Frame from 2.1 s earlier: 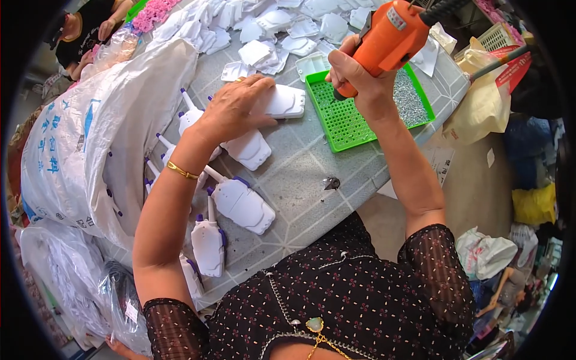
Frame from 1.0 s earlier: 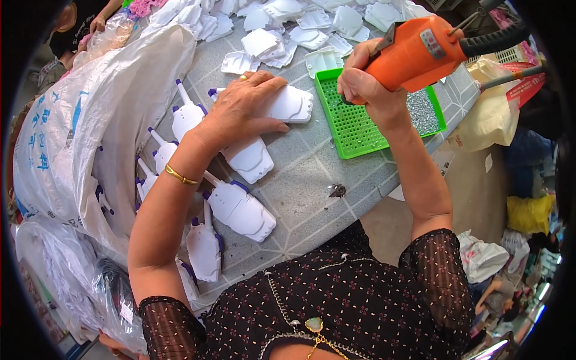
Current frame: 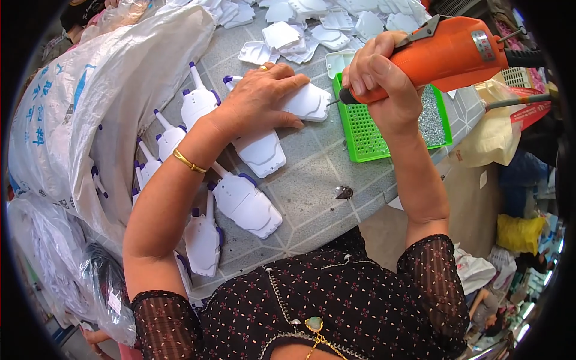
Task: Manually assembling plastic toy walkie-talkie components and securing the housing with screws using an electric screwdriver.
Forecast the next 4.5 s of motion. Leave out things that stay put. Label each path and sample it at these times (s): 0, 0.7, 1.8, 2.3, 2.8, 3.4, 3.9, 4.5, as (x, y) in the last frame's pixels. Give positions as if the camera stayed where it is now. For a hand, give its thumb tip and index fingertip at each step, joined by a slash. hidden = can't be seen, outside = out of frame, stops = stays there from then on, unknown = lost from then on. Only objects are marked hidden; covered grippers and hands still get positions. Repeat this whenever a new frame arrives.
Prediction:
orange electric screwdriver: (434, 56) (418, 51) (432, 61) (436, 73) (440, 79) (439, 75) (458, 76) (426, 62)
white and purple toy walkie-talkie: (295, 100) (294, 100) (241, 17) stops
white and purple toy walkie-talkie: (259, 149) (259, 149) (259, 149) (266, 149) (294, 107) stops
left hand: (297, 125)/(307, 81) (298, 122)/(307, 81) (238, 186)/(278, 131) (239, 150)/(273, 135) (284, 130)/(301, 93) (291, 129)/(303, 87) stops
right hand: (371, 59)/(379, 61) (343, 58)/(362, 69) (376, 61)/(383, 62) (373, 68)/(383, 69) (374, 75)/(386, 71) (375, 73)/(386, 70) (410, 66)/(410, 61) (353, 64)/(367, 66)

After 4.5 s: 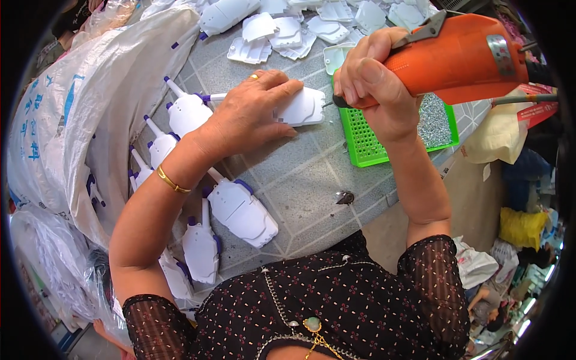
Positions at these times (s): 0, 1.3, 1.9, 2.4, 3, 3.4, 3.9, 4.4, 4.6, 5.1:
orange electric screwdriver: (437, 61) (463, 64) (440, 75) (445, 78) (486, 83) (451, 40) (328, 14) (328, 14) (328, 14) (440, 29)
right hand: (354, 65)/(370, 65) (393, 61)/(396, 61) (345, 77)/(367, 77) (357, 74)/(375, 74) (414, 53)/(424, 60) (390, 40)/(407, 37) (328, 120)/(322, 91) (328, 124)/(343, 69) (273, 137)/(293, 18) (351, 38)/(372, 38)

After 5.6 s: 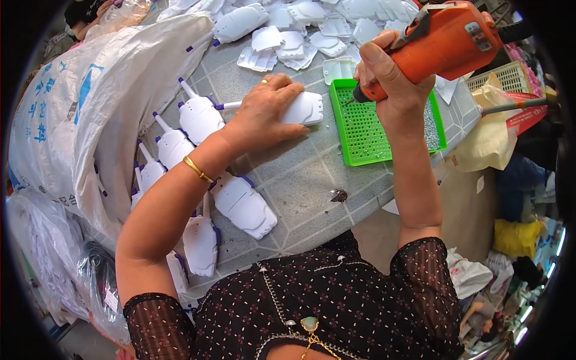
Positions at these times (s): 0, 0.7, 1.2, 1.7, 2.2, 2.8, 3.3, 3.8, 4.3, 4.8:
orange electric screwdriver: (430, 49) (416, 59) (418, 61) (433, 61) (420, 62) (395, 43) (447, 83) (434, 62) (416, 57) (421, 59)
white and purple toy walkie-talkie: (290, 108) (290, 108) (290, 108) (291, 108) (291, 109) (294, 109) (249, 22) (242, 36) stops
white and purple toy walkie-talkie: (202, 119) (202, 119) (202, 119) (202, 119) (202, 119) (202, 119) (202, 119) (206, 126) (266, 108) (284, 118)
left hand: (304, 131)/(301, 91) (301, 132)/(302, 91) (301, 131)/(301, 92) (302, 131)/(302, 92) (302, 132)/(302, 93) (303, 131)/(302, 94) (223, 78)/(244, 42) (182, 136)/(210, 100) (248, 124)/(262, 86) (266, 141)/(278, 96)
right hand: (365, 46)/(373, 50) (355, 59)/(365, 66) (359, 59)/(368, 68) (373, 52)/(379, 56) (344, 57)/(360, 65) (327, 57)/(346, 64) (389, 71)/(399, 78) (373, 56)/(381, 55) (362, 53)/(367, 59) (361, 53)/(366, 60)

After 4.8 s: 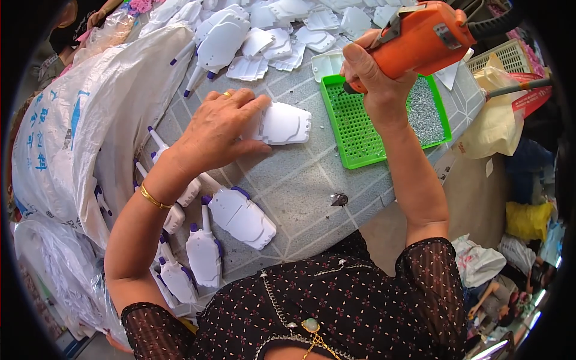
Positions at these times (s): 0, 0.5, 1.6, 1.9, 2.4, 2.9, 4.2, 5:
orange electric screwdriver: (416, 45) (442, 51) (434, 79) (435, 77) (431, 75) (431, 75) (438, 72) (387, 34)
white and purple toy walkie-talkie: (275, 123) (278, 127) (276, 123) (270, 122) (269, 123) (269, 118) (270, 129) (271, 139)
left hand: (259, 150)/(266, 101) (270, 154)/(272, 105) (287, 147)/(283, 99) (283, 147)/(277, 98) (287, 148)/(281, 100) (286, 144)/(276, 95) (284, 157)/(279, 105) (280, 164)/(278, 106)
right hand: (345, 47)/(353, 54) (377, 45)/(383, 50) (362, 78)/(363, 67) (363, 80)/(361, 67) (357, 81)/(356, 61) (361, 78)/(356, 60) (373, 71)/(372, 61) (303, 153)/(287, 118)

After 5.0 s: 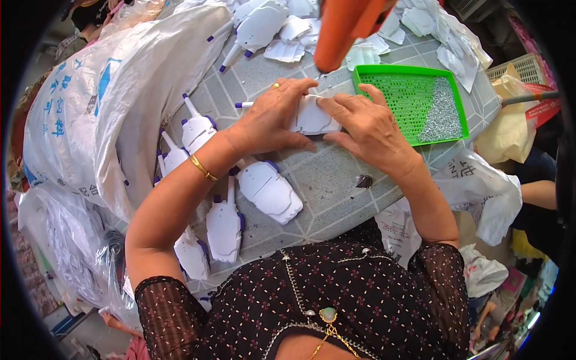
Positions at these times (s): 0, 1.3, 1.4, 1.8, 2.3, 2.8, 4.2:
orange electric screwdriver: (347, 25) (347, 25) (347, 25) (347, 25) (347, 25) (412, 39) hidden
white and purple toy walkie-talkie: (308, 114) (294, 121) (293, 121) (296, 119) (297, 120) (298, 119) (294, 131)
left hand: (310, 143)/(314, 88) (284, 144)/(283, 99) (284, 144)/(284, 99) (301, 147)/(305, 99) (301, 147)/(303, 102) (303, 146)/(303, 100) (276, 163)/(283, 203)
right hand: (333, 134)/(322, 98) (324, 146)/(316, 113) (325, 146)/(316, 112) (324, 146)/(316, 104) (322, 119)/(337, 61) (303, 76)/(313, 39) unknown

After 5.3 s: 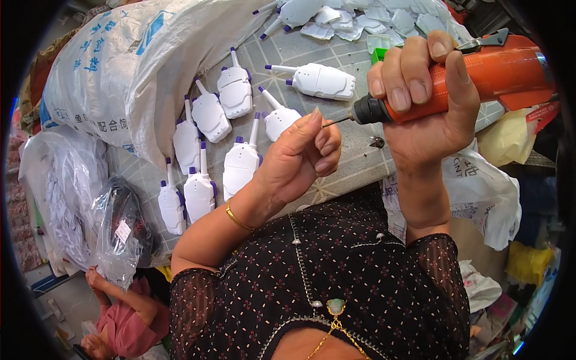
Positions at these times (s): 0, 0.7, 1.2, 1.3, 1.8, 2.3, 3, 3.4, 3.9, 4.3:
orange electric screwdriver: (468, 81) (475, 80) (453, 63) (448, 59) (435, 54) (438, 56) (462, 66) stops
left hand: (312, 105)/(314, 144) (303, 100)/(325, 135) (324, 103)/(328, 61) (325, 105)/(330, 65) (326, 103)/(329, 66) (326, 104)/(329, 65) (347, 96)/(334, 90) (347, 93)/(337, 89) (347, 94)/(337, 91) (348, 99)/(340, 73)
right hand: (465, 63)/(440, 54) (465, 63)/(443, 57) (390, 45)/(398, 51) (387, 43)/(394, 47) (373, 44)/(380, 48) (373, 44)/(381, 46) (399, 39)/(399, 36) (414, 36)/(410, 33) (415, 32)/(408, 30) (403, 35)/(400, 31)

